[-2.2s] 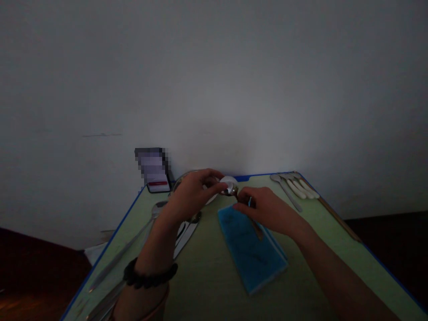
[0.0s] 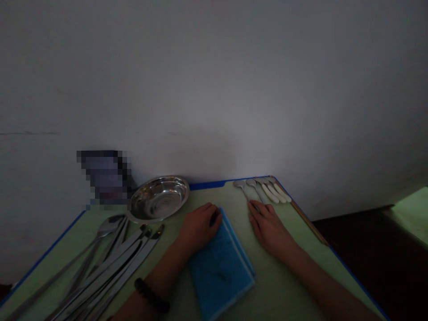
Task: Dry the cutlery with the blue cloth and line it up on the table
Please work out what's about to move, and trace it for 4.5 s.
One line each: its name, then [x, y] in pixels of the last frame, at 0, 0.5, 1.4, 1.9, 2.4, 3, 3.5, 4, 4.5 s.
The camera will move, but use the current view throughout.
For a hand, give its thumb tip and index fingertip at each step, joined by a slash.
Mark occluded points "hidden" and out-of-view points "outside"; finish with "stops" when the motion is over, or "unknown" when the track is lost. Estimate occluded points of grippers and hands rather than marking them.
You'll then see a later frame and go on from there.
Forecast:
right hand: [252, 217]/[246, 204] [254, 216]/[250, 203] [254, 215]/[250, 204] [254, 214]/[251, 205] [257, 213]/[255, 204] [257, 212]/[255, 205] [257, 212]/[257, 208] [249, 196]/[251, 199] [249, 195]/[252, 199]

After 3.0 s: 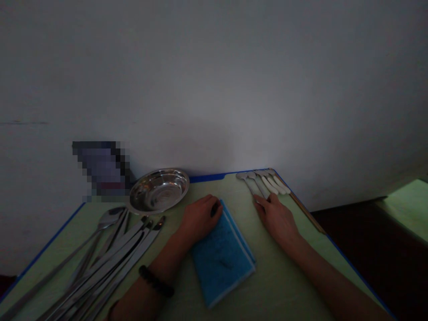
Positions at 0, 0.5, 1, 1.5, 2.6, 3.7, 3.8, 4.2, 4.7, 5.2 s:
left hand: [220, 208]/[218, 209] [221, 207]/[219, 209] [219, 207]/[218, 209] [217, 208]/[217, 210] [218, 208]/[217, 210] [234, 204]/[230, 200] [249, 202]/[242, 186] [263, 202]/[253, 179] stops
right hand: [257, 204]/[255, 196] [257, 203]/[257, 199] [249, 188]/[251, 191] [250, 187]/[252, 191] [253, 184]/[256, 187] [277, 198]/[272, 192] [276, 198]/[270, 194] [273, 201]/[265, 192] stops

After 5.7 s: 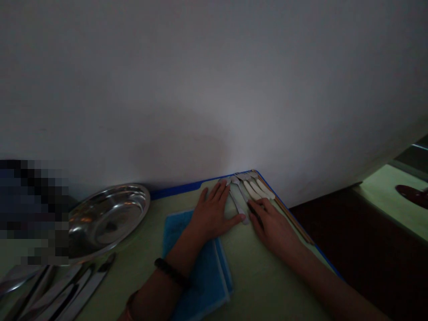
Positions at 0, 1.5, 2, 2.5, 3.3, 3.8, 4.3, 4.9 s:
steel spoon: [236, 202] [224, 214] [224, 214] [224, 214] hidden hidden hidden hidden
blue cloth: [197, 265] [197, 265] [197, 265] [197, 265] [201, 201] [177, 200] [171, 198] [141, 215]
long steel spoon: hidden outside outside outside [38, 266] [27, 254] [35, 254] [54, 251]
left hand: [244, 218]/[232, 187] outside outside outside [39, 268]/[62, 277] [25, 259]/[63, 252] [47, 247]/[80, 237] [65, 233]/[88, 232]
right hand: [253, 214]/[248, 201] [164, 274]/[164, 252] [165, 272]/[163, 252] [154, 293]/[176, 241] [180, 195]/[187, 196] [140, 190]/[157, 184] [121, 199]/[149, 200] [61, 234]/[95, 221]

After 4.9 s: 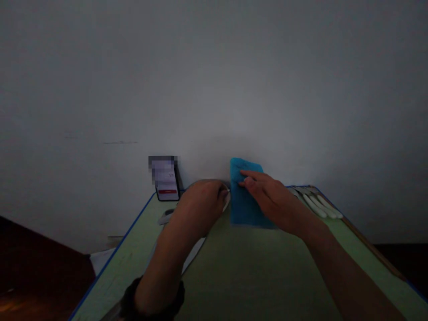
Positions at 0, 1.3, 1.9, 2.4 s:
blue cloth: [251, 194] [264, 217] [260, 204] [257, 213]
left hand: [226, 192]/[227, 196] [239, 202]/[232, 209] [235, 198]/[231, 208] [246, 208]/[234, 212]
right hand: [243, 188]/[239, 189] [255, 183]/[259, 198] [257, 205]/[250, 192] [248, 185]/[255, 200]

